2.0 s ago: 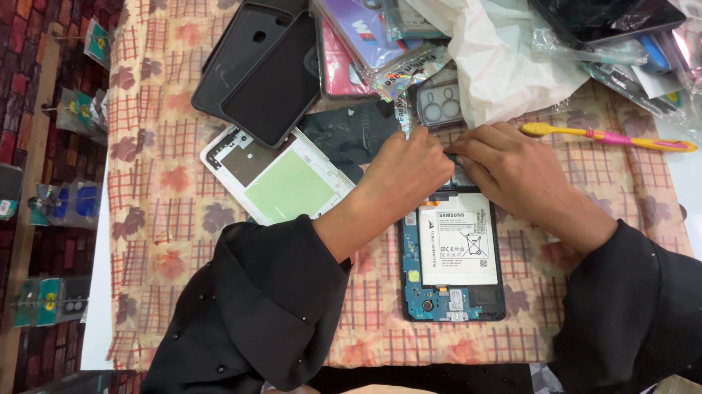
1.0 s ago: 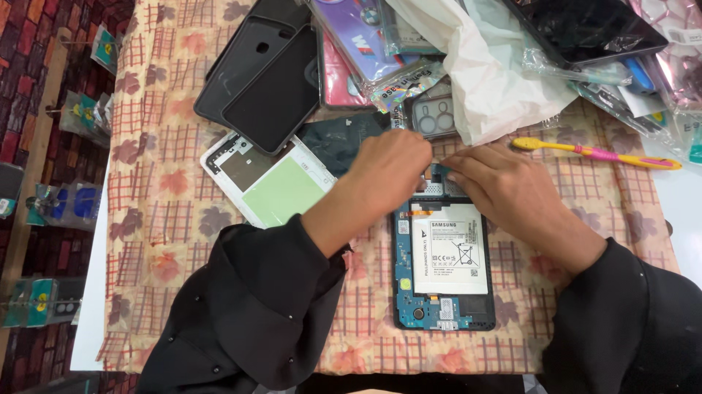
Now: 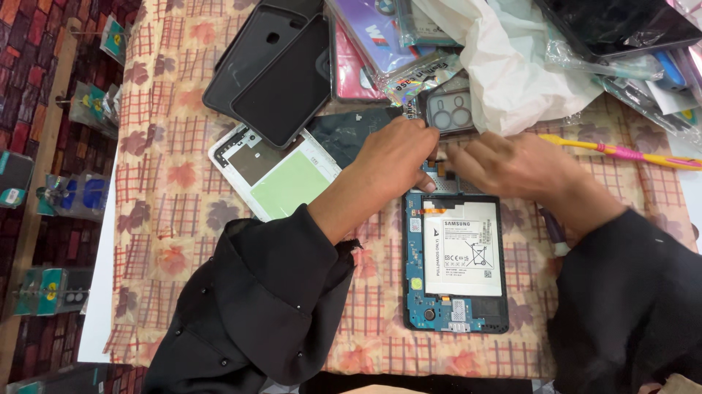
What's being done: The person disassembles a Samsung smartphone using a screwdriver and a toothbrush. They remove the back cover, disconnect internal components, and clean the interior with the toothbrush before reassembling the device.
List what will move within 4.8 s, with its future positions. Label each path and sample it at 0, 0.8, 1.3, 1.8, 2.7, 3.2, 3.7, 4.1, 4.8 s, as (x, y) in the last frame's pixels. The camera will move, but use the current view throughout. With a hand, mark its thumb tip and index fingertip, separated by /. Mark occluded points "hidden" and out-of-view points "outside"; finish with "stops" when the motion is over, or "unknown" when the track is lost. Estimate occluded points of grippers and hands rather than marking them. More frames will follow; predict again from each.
small screwdriver: (551, 227) (551, 227) (548, 170) (484, 184) (490, 169) (497, 297) (478, 307) (485, 328) (502, 382)
left hand: (428, 189)/(427, 151) (429, 189)/(427, 156) (430, 193)/(426, 159) (430, 193)/(426, 160) (431, 192)/(427, 158) (428, 213)/(425, 157) (423, 220)/(425, 153) (422, 219)/(427, 152) (445, 196)/(428, 162)
right hand: (458, 162)/(457, 150) (469, 157)/(463, 150) (541, 188)/(570, 181) (492, 196)/(510, 186) (481, 181)/(503, 177) (507, 301)/(531, 296) (492, 323)/(516, 311) (522, 304)/(549, 303) (496, 327)/(505, 303)

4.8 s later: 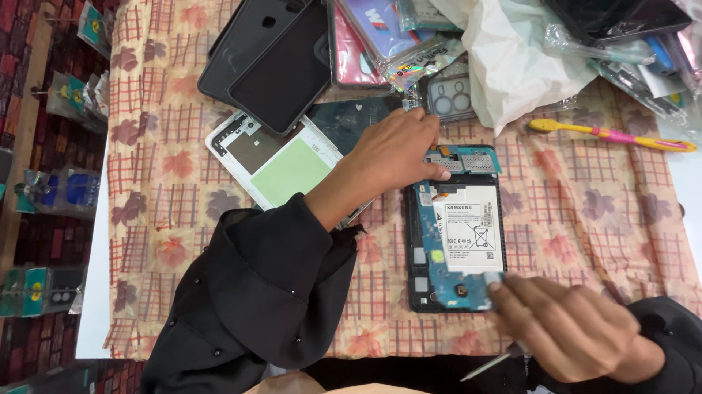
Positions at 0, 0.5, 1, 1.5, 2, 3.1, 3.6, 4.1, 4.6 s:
blue C-shaped circuit board: (431, 228) (497, 213) (539, 230) stops
yellow and pink toothbrush: (612, 136) (612, 136) (612, 136) (601, 130) (555, 144) (533, 170) (495, 167) (518, 161) (567, 143)
small screwdriver: (507, 355) (620, 346) (655, 344) (603, 128) (568, 142) (561, 193) (518, 188) (570, 180) (610, 153)
left hand: (445, 179)/(428, 145) (452, 154)/(430, 144) (446, 163)/(432, 144) (440, 142)/(444, 136) (430, 170)/(443, 148) (421, 146)/(425, 105) (420, 138)/(425, 102) (420, 136)/(425, 100) (434, 157)/(428, 112)
right hand: (499, 304)/(507, 279) (605, 272)/(622, 248) (617, 324)/(613, 292) (620, 146)/(620, 123) (570, 161)/(577, 148) (551, 188)/(533, 169) (531, 178)/(503, 162) (558, 175)/(531, 157) (582, 159)/(572, 141)

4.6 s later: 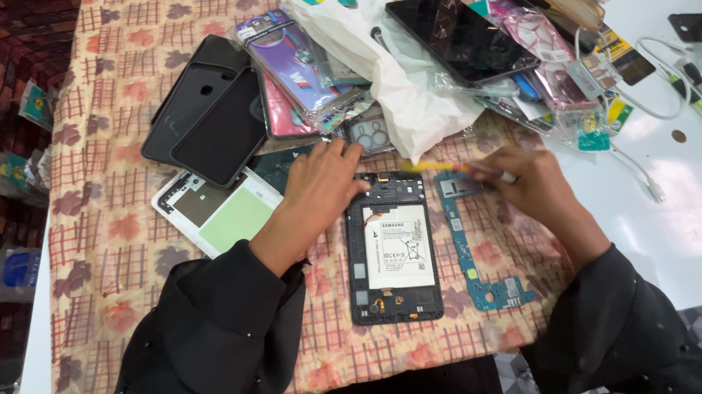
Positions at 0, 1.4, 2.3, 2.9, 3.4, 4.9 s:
opened Samsung phone with white battery: (394, 247) (395, 251) (385, 251) (461, 232) (584, 81) (568, 67)
yellow and pink toothbrush: (469, 169) (490, 164) stops
small screwdriver: (497, 173) (401, 347) (431, 333) (553, 235) hidden (616, 178)
black phone without back cover: hidden (632, 236) (632, 236) (632, 236) (632, 236) (589, 215)
left hand: (366, 192)/(355, 155) (390, 245)/(381, 156) (398, 189)/(363, 176) (380, 151)/(369, 144) (377, 167)/(371, 153) (383, 181)/(378, 160)
right hand: (484, 180)/(473, 167) (409, 351)/(390, 308) (402, 333)/(422, 278) (513, 230)/(507, 231) (631, 95)/(624, 103) (570, 206)/(600, 167)

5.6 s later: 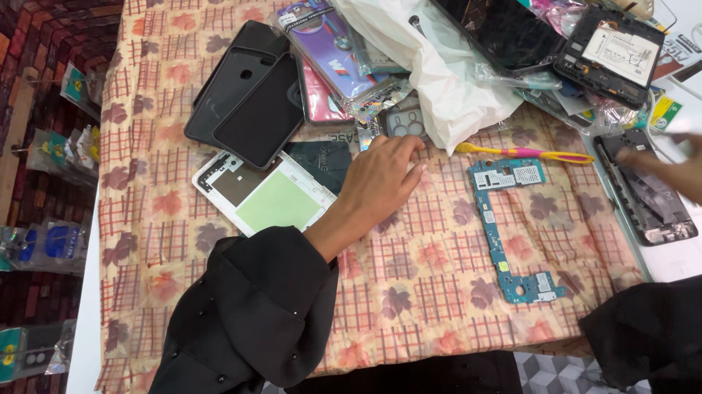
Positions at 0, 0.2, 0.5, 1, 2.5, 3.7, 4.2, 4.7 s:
opened Samsung phone with white battery: (614, 55) (616, 55) (583, 83) (416, 205) (423, 215) (422, 210) stops
blue C-shaped circuit board: (494, 235) (494, 235) (494, 235) (494, 235) (379, 217) (366, 210) stops
small screwdriver: (680, 137) (687, 77) (665, 112) (524, 243) (421, 282) (451, 214) (450, 269) (451, 310)
black phone without back cover: (649, 187) (618, 183) stops
left hand: (423, 170)/(418, 151) (422, 168)/(419, 147) (413, 132)/(407, 116) (396, 133)/(402, 126) (386, 121)/(401, 136) (402, 145)/(400, 132) stops
right hand: (618, 156)/(639, 147) (636, 97)/(652, 90) (601, 124)/(617, 97) (506, 300)/(512, 231) (401, 302)/(393, 256) (439, 217)/(419, 201) (446, 276)/(423, 250) (446, 291)/(427, 273)

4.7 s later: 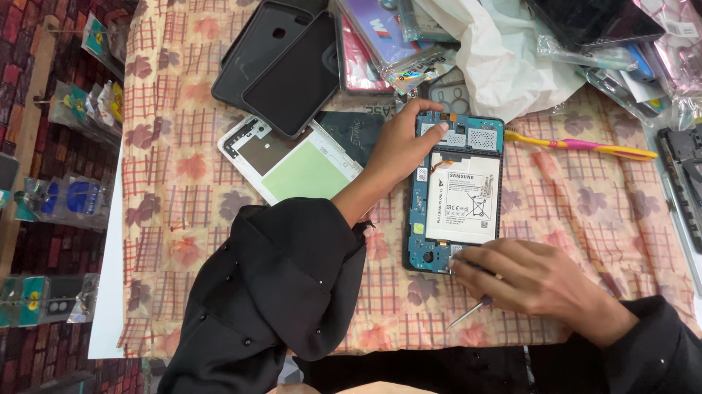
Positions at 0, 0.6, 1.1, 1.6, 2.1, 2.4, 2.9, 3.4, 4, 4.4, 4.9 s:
small screwdriver: (480, 305) (479, 327) (472, 269) (482, 255) (471, 264) (473, 287) (475, 290) (474, 302) (473, 300) (473, 299) (467, 290)
right hand: (475, 285)/(458, 265) (464, 287)/(450, 282) (456, 254)/(447, 227) (453, 239)/(452, 227) (472, 263)/(450, 244) (471, 274)/(449, 253) (475, 277)/(449, 252) (465, 281)/(451, 259) (461, 274)/(450, 253) (466, 280)/(450, 254) (474, 274)/(448, 251)

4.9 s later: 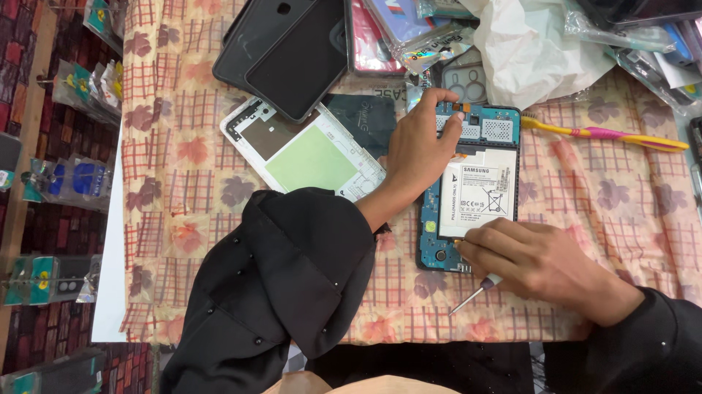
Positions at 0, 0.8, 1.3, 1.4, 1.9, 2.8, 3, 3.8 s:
small screwdriver: (482, 288) (503, 129) (502, 134) (500, 136) (489, 153) (537, 114) (544, 110) (509, 88)
left hand: (460, 115)/(451, 101) (457, 114)/(455, 100) (456, 112)/(452, 100) (456, 112)/(453, 99) (456, 114)/(454, 103) (457, 118)/(443, 97) (471, 111)/(454, 90) (471, 124)/(459, 89)
right hand: (490, 271)/(463, 246) (499, 133)/(479, 106) (497, 135)/(473, 112) (498, 137)/(473, 113) (505, 149)/(467, 120) (510, 109)/(504, 101) (508, 106)/(509, 97) (499, 116)/(495, 99)

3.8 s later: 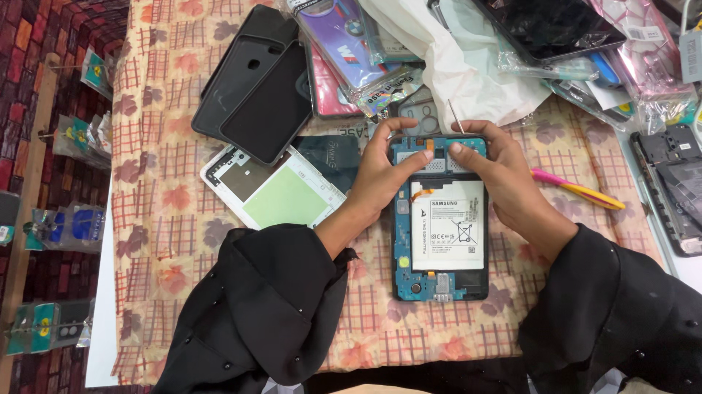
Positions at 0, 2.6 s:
left hand: (428, 158)/(415, 127) (407, 139)/(397, 117)

